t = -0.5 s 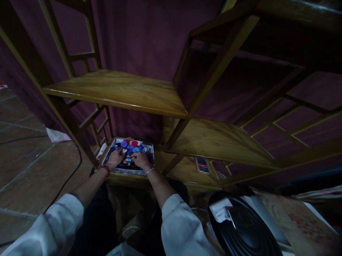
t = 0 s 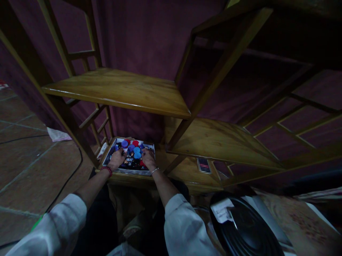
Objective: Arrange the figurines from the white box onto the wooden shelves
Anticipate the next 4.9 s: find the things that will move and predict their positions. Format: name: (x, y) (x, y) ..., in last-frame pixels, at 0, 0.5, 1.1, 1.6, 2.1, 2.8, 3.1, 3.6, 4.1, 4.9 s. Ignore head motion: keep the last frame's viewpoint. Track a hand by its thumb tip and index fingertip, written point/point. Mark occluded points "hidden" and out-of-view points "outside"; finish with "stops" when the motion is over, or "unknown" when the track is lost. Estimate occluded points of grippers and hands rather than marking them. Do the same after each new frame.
small white and black figurine: hidden hidden hidden (133, 156) (132, 155) (137, 157) (140, 158) stops
left hand: (126, 154)/(125, 153) (127, 154)/(127, 155) (129, 157)/(130, 157) (130, 157)/(130, 157) (130, 158)/(131, 157) (131, 159)/(134, 156) (131, 158)/(133, 156) (128, 157)/(130, 156) stops

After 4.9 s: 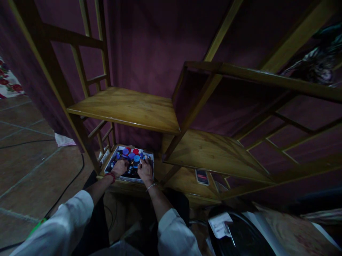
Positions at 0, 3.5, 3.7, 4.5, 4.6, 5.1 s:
left hand: (126, 164)/(129, 164) (123, 155)/(125, 151) unknown

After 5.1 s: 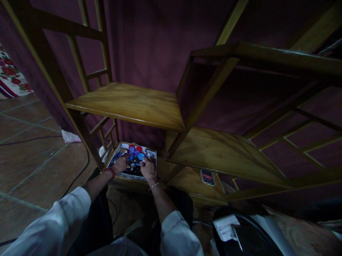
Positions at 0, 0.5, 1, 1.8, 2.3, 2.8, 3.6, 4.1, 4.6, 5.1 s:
left hand: (126, 163)/(132, 155) (121, 160)/(124, 157) (122, 160)/(125, 158) (126, 165)/(126, 163) (124, 163)/(126, 161) (124, 162)/(126, 160) (123, 160)/(125, 158) (122, 159)/(125, 158) (127, 160)/(131, 158) (136, 164)/(136, 158)

